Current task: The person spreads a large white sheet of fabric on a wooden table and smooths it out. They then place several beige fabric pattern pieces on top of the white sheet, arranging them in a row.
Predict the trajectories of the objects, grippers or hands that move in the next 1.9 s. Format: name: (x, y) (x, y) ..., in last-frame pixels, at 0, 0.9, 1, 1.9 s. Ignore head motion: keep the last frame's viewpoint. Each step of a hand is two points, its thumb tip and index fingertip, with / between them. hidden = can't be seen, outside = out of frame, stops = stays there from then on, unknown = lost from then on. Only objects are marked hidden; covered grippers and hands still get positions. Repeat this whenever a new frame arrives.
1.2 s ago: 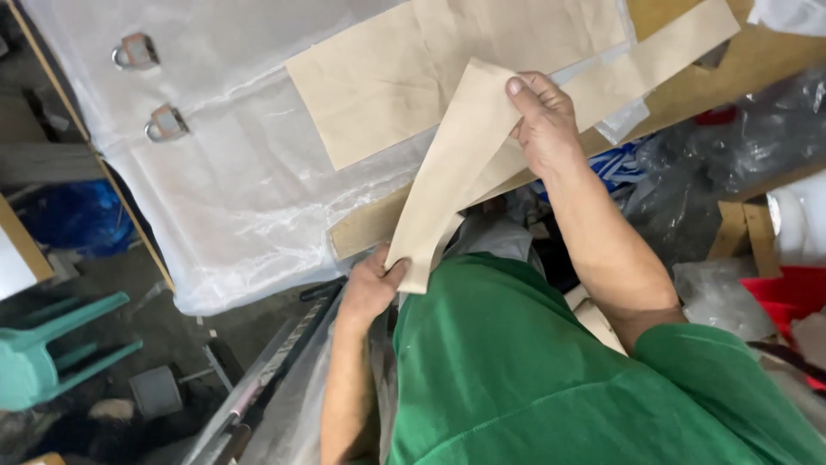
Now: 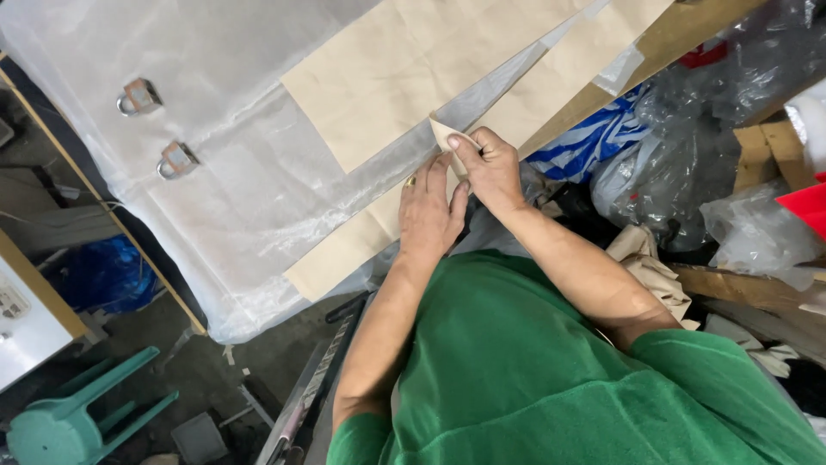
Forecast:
short beige fabric strip: (383, 222) (363, 238) stops
left hand: (468, 182)/(449, 153) (431, 186)/(429, 181) (435, 187)/(428, 186) (426, 203)/(435, 179)
right hand: (456, 140)/(463, 155) (430, 188)/(432, 181) (432, 190)/(432, 180) (438, 192)/(436, 186)

